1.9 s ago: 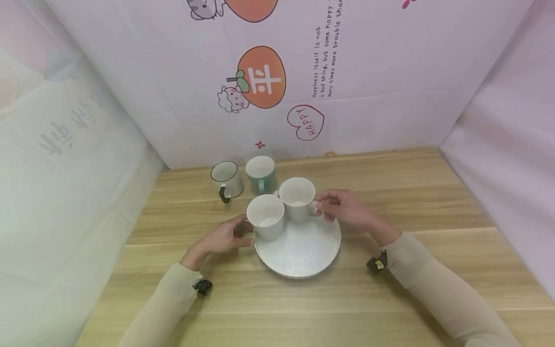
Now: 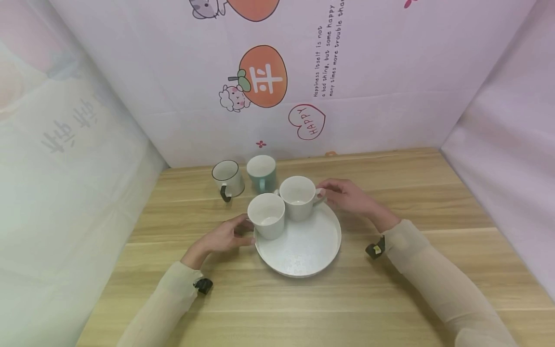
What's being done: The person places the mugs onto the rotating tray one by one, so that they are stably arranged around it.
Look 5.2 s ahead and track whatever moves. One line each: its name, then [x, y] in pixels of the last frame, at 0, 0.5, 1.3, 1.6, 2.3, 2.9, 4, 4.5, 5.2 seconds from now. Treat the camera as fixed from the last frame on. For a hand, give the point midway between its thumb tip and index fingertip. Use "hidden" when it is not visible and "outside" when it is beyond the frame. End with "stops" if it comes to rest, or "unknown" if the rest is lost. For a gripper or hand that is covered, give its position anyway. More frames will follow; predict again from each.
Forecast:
plain white mug: [297, 198] [298, 198] [298, 198] [298, 198] [298, 198] [302, 199] [306, 200] stops
left hand: [262, 230] [262, 230] [259, 226] [256, 224] [244, 214] [230, 206] [223, 197] stops
right hand: [323, 191] [324, 191] [332, 196] [334, 202] [335, 208] [337, 212] stops

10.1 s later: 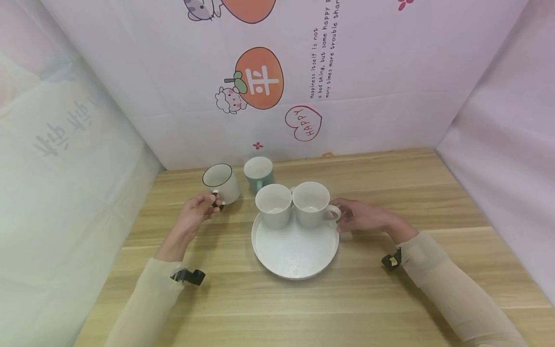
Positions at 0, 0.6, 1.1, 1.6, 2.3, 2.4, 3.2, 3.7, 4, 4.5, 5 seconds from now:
white mug with black rim and handle: [221, 184] [220, 184] [227, 186] [239, 189] [255, 198] [258, 200] [281, 212] [296, 223] [303, 231] [310, 240] [312, 243]
left hand: [223, 198] [221, 200] [225, 205] [234, 211] [248, 222] [251, 224] [270, 238] [285, 249] [292, 254] [300, 262] [304, 264]

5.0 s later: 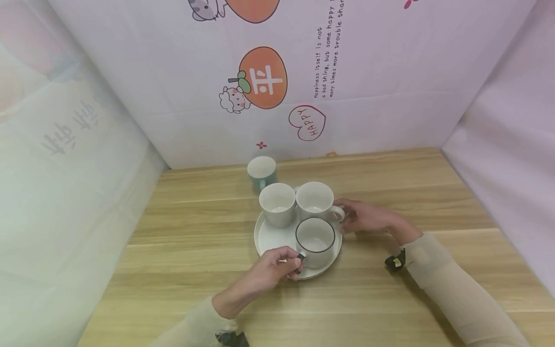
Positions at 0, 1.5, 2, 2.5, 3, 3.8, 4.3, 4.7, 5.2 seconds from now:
left hand: [307, 264] [313, 270] [315, 269] [305, 261] [289, 247] [271, 232] [260, 224] [255, 214] [254, 203]

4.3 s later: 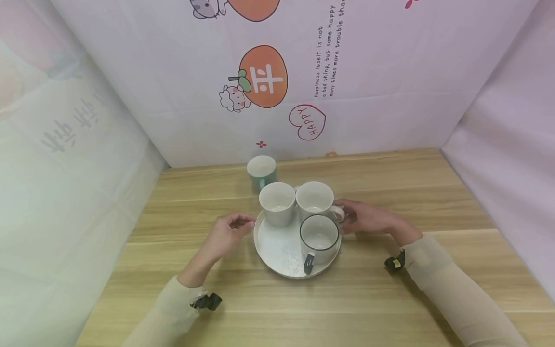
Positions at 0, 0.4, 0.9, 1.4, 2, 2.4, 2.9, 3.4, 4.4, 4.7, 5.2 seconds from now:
left hand: [260, 223] [255, 213] [254, 202] [255, 194] [261, 189] [264, 187] [269, 187] [262, 188] stops

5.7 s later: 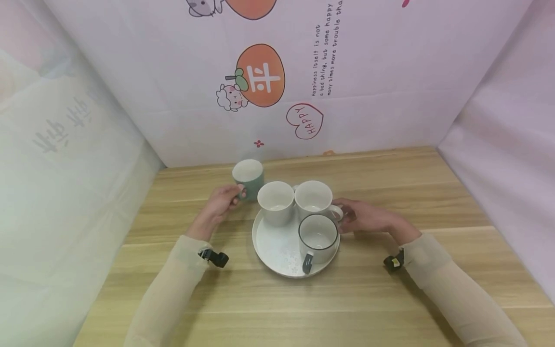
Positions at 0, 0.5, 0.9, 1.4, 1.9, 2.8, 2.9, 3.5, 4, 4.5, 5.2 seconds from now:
teal mug with white interior: [249, 179] [245, 180] [241, 178] [237, 176] [233, 176] [242, 183] [244, 186] [255, 197] [265, 207] [273, 218] [277, 229]
left hand: [250, 190] [246, 191] [241, 191] [234, 190] [228, 191] [230, 202] [231, 204] [238, 213] [246, 224] [252, 234] [257, 242]

